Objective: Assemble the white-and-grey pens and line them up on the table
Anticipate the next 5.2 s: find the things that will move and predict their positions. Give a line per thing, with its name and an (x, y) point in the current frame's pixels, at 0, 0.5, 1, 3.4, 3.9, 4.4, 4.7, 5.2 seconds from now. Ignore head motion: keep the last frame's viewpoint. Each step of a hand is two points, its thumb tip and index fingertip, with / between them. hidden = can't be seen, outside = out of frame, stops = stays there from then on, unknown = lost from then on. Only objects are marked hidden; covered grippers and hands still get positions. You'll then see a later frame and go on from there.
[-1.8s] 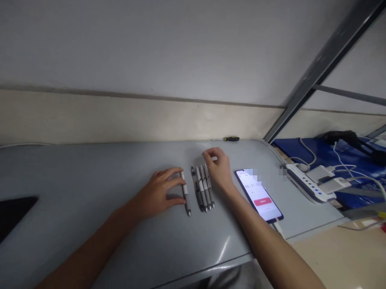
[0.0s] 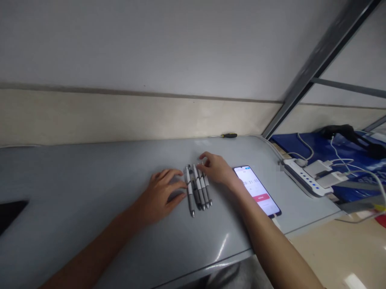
bunch of pens: (201, 186) (199, 194) (183, 179) (177, 179) (184, 180) (183, 177) (185, 176) (181, 185)
left hand: (183, 193)/(188, 190) (179, 189)/(185, 192) (174, 180)/(176, 184) unknown
right hand: (199, 166)/(199, 160) (185, 181)/(191, 155) (193, 180)/(184, 164) (153, 196)/(172, 189) (158, 190)/(176, 190) (156, 197)/(175, 188) (159, 188)/(176, 188) (169, 166)/(170, 174)

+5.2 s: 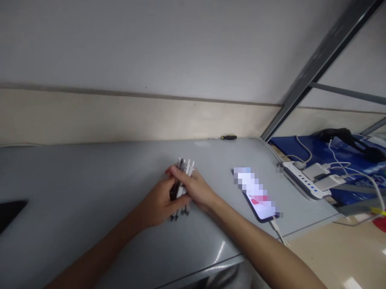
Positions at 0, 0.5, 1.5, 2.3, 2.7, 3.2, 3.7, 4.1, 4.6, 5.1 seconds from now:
bunch of pens: (182, 186) (169, 180) (168, 189) (164, 189) stops
white-and-grey pen: hidden (178, 188) (184, 188) (182, 188) (182, 191) (187, 178) (188, 168) (178, 165) (175, 171) (173, 167)
left hand: (190, 194)/(190, 185) (181, 180)/(178, 185) (166, 179)/(163, 177) (161, 180)/(162, 173) (161, 180)/(162, 175) (172, 183)/(172, 175) (178, 185)/(180, 175) (164, 170)/(166, 172) (159, 171)/(160, 181) (161, 170)/(162, 175)
right hand: (170, 167)/(170, 175) (172, 167)/(172, 174) (175, 175)/(178, 179) (173, 178)/(173, 184) (173, 180)/(170, 185) (180, 164)/(183, 168) (187, 156)/(190, 160) (184, 163)/(187, 173) (183, 171)/(182, 176) (183, 168)/(184, 169)

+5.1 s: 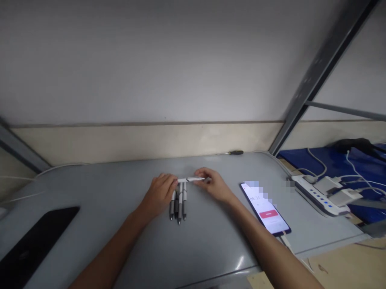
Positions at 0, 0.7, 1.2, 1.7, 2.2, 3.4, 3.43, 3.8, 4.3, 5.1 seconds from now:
white-and-grey pen: (187, 180) (187, 182) (188, 182) (189, 183) (189, 181) (197, 180) (197, 180) (198, 179) (197, 179) (189, 183)
right hand: (195, 180)/(196, 182) (199, 176)/(203, 190) (199, 179)/(202, 176) (199, 180)/(201, 178) (199, 181)/(200, 181) (208, 181)/(202, 179) (207, 181)/(202, 180) (209, 179)/(203, 177) (207, 179)/(201, 177) (198, 183)/(197, 183)

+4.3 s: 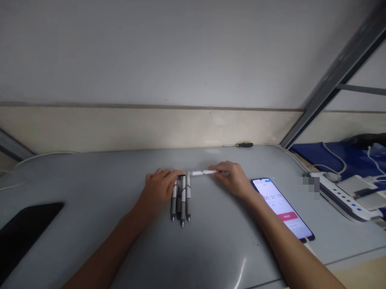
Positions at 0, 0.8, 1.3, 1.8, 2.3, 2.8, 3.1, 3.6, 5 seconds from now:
white-and-grey pen: (202, 173) (193, 177) (193, 177) (194, 177) (193, 177) (194, 177) (194, 176) (195, 178) (222, 180)
left hand: (175, 179)/(183, 178) (181, 179)/(184, 182) (181, 178)/(184, 180) (181, 179)/(185, 180) (181, 179)/(185, 179) (181, 179)/(185, 179) (182, 179)/(185, 181) (182, 180)/(184, 181) (186, 186)/(191, 183)
right hand: (213, 173)/(206, 171) (204, 178)/(202, 178) (205, 174)/(211, 183) (204, 179)/(208, 180) (205, 176)/(207, 180) (205, 176)/(210, 183) (204, 180)/(205, 181) (205, 174)/(208, 184) (220, 159)/(220, 155)

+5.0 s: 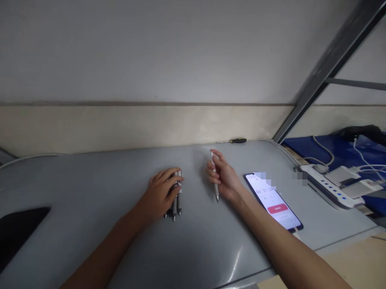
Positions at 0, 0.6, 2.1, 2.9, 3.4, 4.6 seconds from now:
white-and-grey pen: (215, 177) (212, 179) (229, 188) stops
white-and-grey pen: hidden hidden (187, 193) (179, 175) (181, 171) (190, 186)
left hand: (179, 185)/(185, 181) (180, 185)/(184, 184) (190, 202)/(192, 200) (175, 182)/(179, 179) (178, 180)/(180, 180) (187, 188)/(189, 185)
right hand: (212, 156)/(213, 152) (205, 160)/(203, 160) (203, 179)/(195, 175) (216, 173)/(210, 174) (222, 169)/(215, 167) (192, 188)/(194, 189)

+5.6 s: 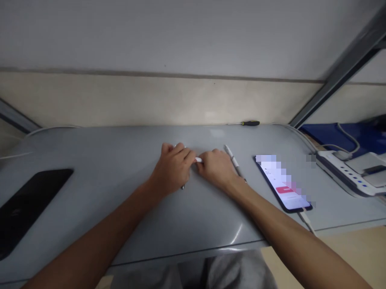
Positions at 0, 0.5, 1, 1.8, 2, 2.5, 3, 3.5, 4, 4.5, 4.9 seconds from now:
white-and-grey pen: (197, 160) (195, 154) (194, 152) (196, 147) (193, 144) (197, 129) (189, 123) (186, 122) (188, 122) (191, 119) (193, 123)
left hand: (187, 159)/(190, 167) (189, 154)/(191, 159) (186, 155)/(191, 157) (191, 150)/(191, 153) (186, 147)/(190, 149) (193, 134)/(194, 133) (185, 127)/(186, 127) (182, 126)/(184, 125) (184, 126)/(185, 125) (185, 124)/(187, 125) (184, 129)/(187, 128)
right hand: (198, 160)/(202, 164) (198, 152)/(198, 155) (197, 152)/(199, 153) (195, 150)/(195, 147) (195, 147)/(195, 145) (200, 134)/(199, 133) (195, 127)/(192, 125) (191, 125)/(189, 124) (191, 126)/(191, 124) (195, 123)/(193, 121) (198, 126)/(196, 125)

